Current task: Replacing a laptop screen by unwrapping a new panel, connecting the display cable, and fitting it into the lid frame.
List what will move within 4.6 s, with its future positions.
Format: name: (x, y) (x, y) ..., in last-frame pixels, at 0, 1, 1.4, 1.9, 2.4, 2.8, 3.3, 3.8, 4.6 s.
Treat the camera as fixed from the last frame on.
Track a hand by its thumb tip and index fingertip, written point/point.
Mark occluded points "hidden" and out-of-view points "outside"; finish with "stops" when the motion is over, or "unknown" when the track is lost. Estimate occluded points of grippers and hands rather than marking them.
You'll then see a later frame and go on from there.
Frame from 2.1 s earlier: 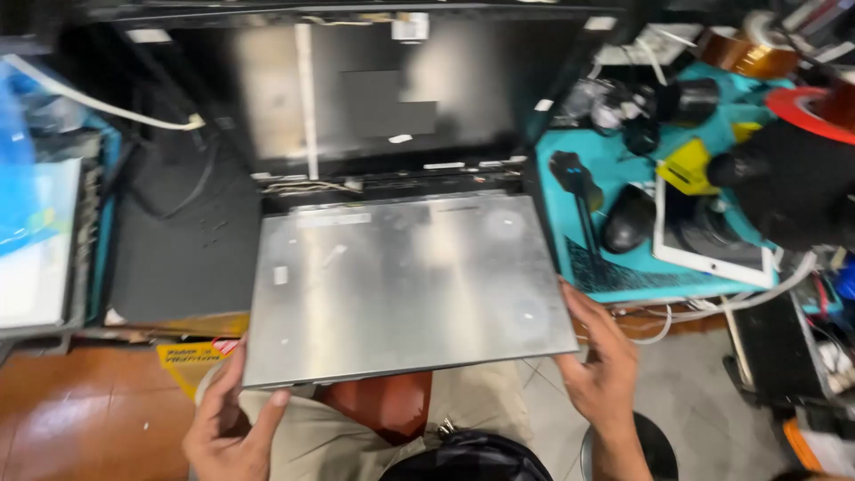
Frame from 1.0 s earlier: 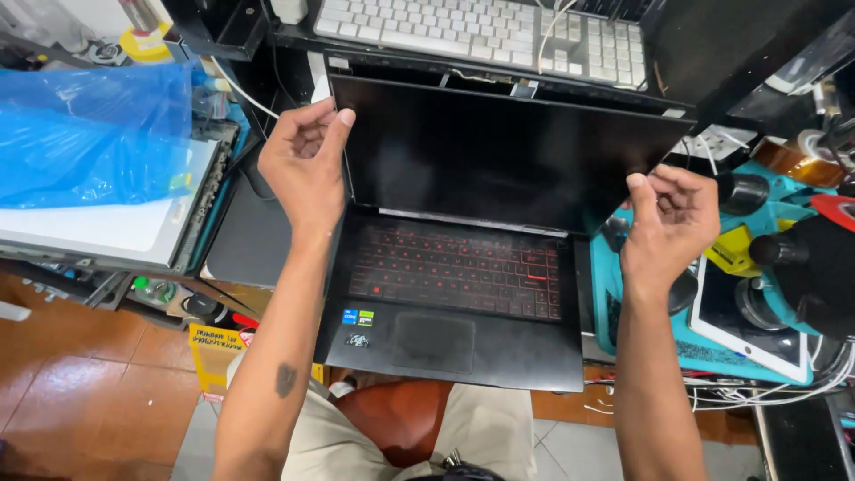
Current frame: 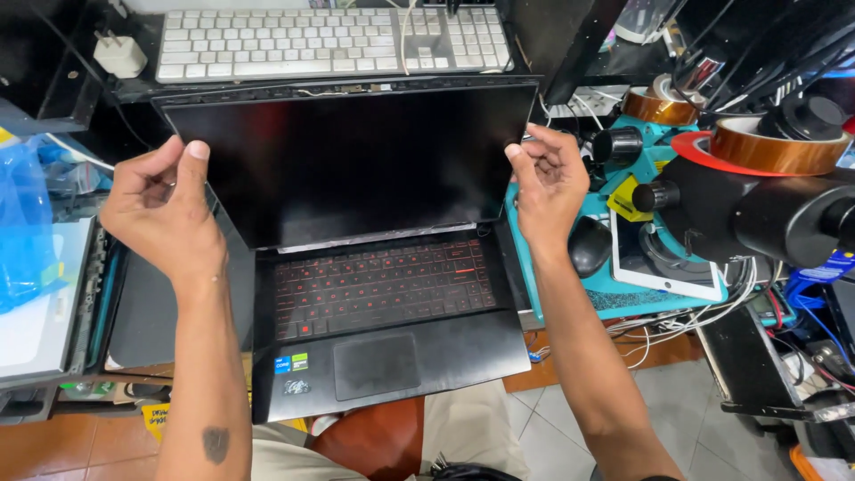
left hand: (197, 144)/(181, 142) (201, 141)/(177, 141) (200, 139)/(175, 137) (213, 153)/(179, 139) (220, 154)/(172, 139) (219, 158)/(175, 144) (227, 155)/(171, 142) (225, 154)/(157, 137) (228, 150)/(170, 131)
right hand: (513, 146)/(527, 131) (513, 140)/(529, 125) (514, 140)/(531, 125) (510, 140)/(529, 126) (488, 146)/(526, 129) (487, 152)/(525, 137) (490, 150)/(530, 130) (489, 146)/(524, 127) (463, 153)/(505, 120)

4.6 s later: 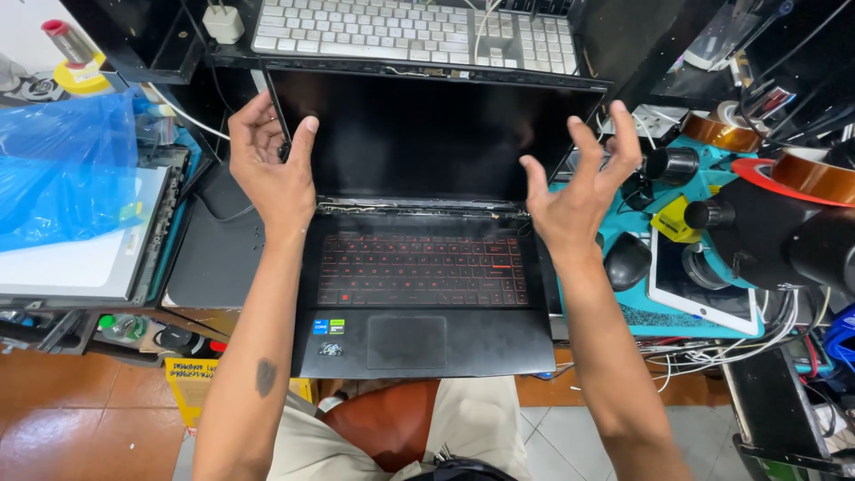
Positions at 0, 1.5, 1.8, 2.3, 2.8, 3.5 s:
silver-backed LCD panel: (430, 138) (413, 142) (419, 142) (425, 141) (428, 146) (425, 299)
left hand: (310, 116)/(266, 91) (398, 203)/(416, 196) (401, 204)/(408, 204) (414, 209)/(413, 203) (402, 220)/(391, 194) (326, 387)/(339, 363)
right hand: (523, 149)/(572, 120) (446, 144)/(500, 92) (466, 143)/(499, 95) (472, 111)/(489, 98) (477, 105)/(487, 98) (483, 342)/(490, 348)

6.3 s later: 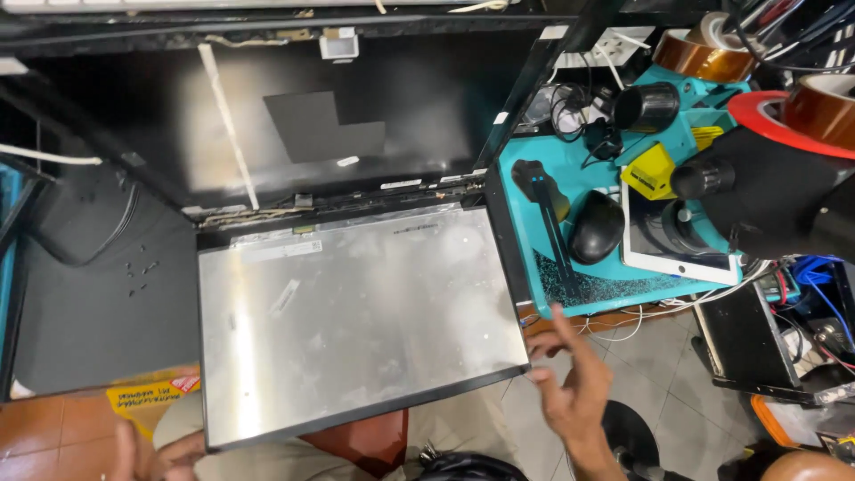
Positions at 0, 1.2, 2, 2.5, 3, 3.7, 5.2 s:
silver-backed LCD panel: (358, 325) (316, 411) stops
left hand: (116, 463)/(112, 413) (338, 444)/(326, 432) (359, 450)/(354, 433) (362, 447)/(360, 427) (165, 479)/(180, 465) outside outside
right hand: (535, 371)/(557, 312) (395, 439)/(396, 427) outside (776, 469)/(784, 439) unknown

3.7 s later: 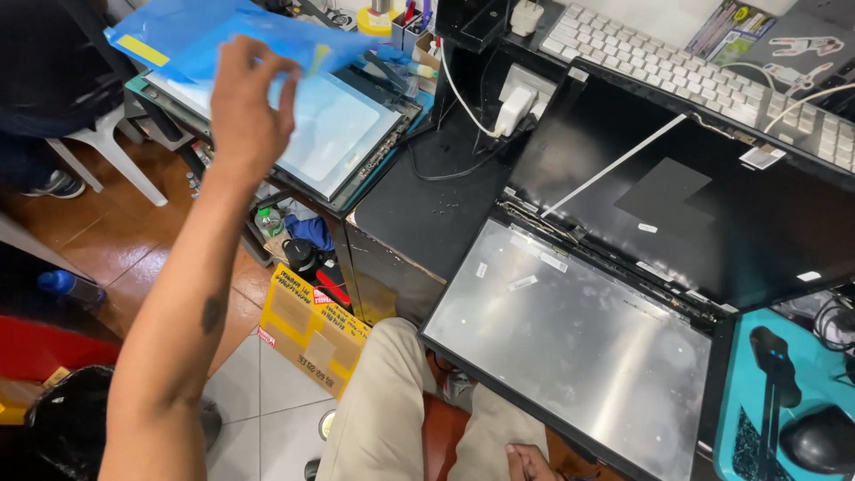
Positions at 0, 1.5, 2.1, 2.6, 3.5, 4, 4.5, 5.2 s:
blue plastic bag: (240, 43) (383, 407) (439, 399) (435, 403) (509, 351) (518, 168) outside (343, 108)
white-backed LCD panel: (301, 123) (301, 123) (301, 123) (301, 123) (278, 105) (175, 53) (256, 183) (392, 402)
left hand: (296, 73)/(293, 68) outside/(425, 472) (423, 446)/(430, 438) (239, 224)/(248, 230) (200, 69)/(110, 60) outside unknown
right hand: (508, 443)/(506, 455) (442, 438)/(446, 431) (524, 459)/(516, 410) (460, 403)/(466, 388) (525, 361)/(540, 338) (492, 184)/(574, 144) (222, 2)/outside (634, 394)/(552, 369)

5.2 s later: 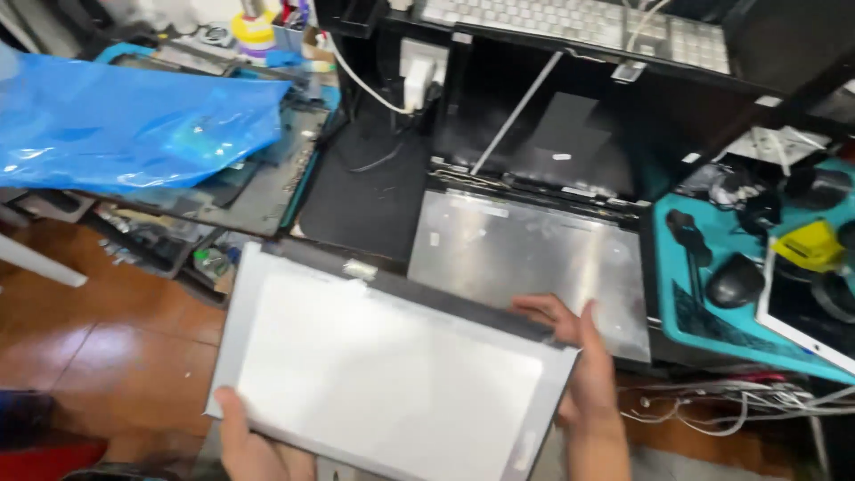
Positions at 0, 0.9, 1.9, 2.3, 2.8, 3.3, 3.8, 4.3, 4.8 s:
white-backed LCD panel: (390, 381) (512, 288) (519, 273) (518, 270) (500, 285) stops
thin display cable with connector: (481, 187) (481, 187) (484, 177) (490, 176) (487, 174) (484, 166) stops
left hand: (216, 389)/(248, 350) (405, 299)/(397, 279) (413, 284)/(402, 269) (407, 282)/(407, 269) (387, 301)/(389, 295) (387, 302)/(389, 295) (386, 292)/(391, 288) (383, 300)/(385, 299) (384, 296)/(384, 291)
right hand: (584, 297)/(516, 302) (602, 218)/(601, 200) (543, 191)/(521, 184) (531, 187)/(519, 178) (512, 180)/(509, 177) (504, 170)/(504, 177) (507, 167)/(507, 164) (507, 168)/(507, 168) (505, 167)/(499, 162)

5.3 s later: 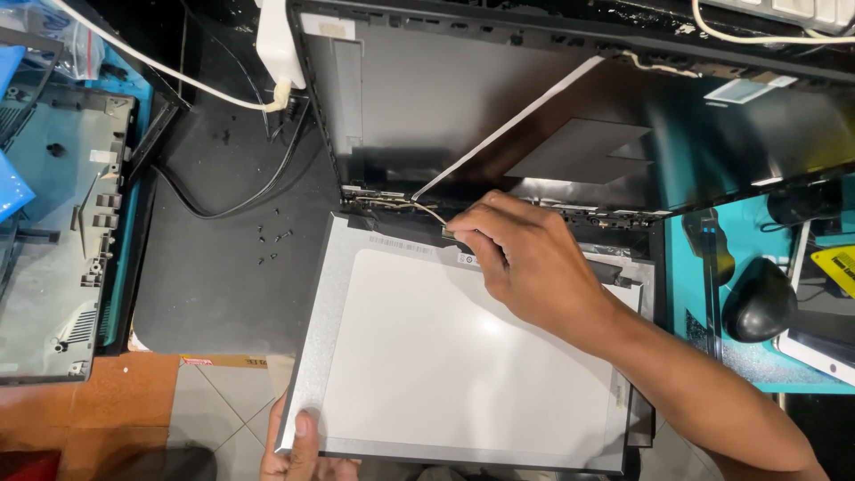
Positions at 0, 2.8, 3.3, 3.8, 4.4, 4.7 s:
white-backed LCD panel: (468, 347) hidden (465, 346) (476, 348) (521, 384) (551, 371)
right hand: (464, 233)/(452, 232) (468, 236)/(458, 251) (523, 284)/(451, 247) outside/(564, 449) (732, 442)/(723, 406) (774, 452)/(768, 375)

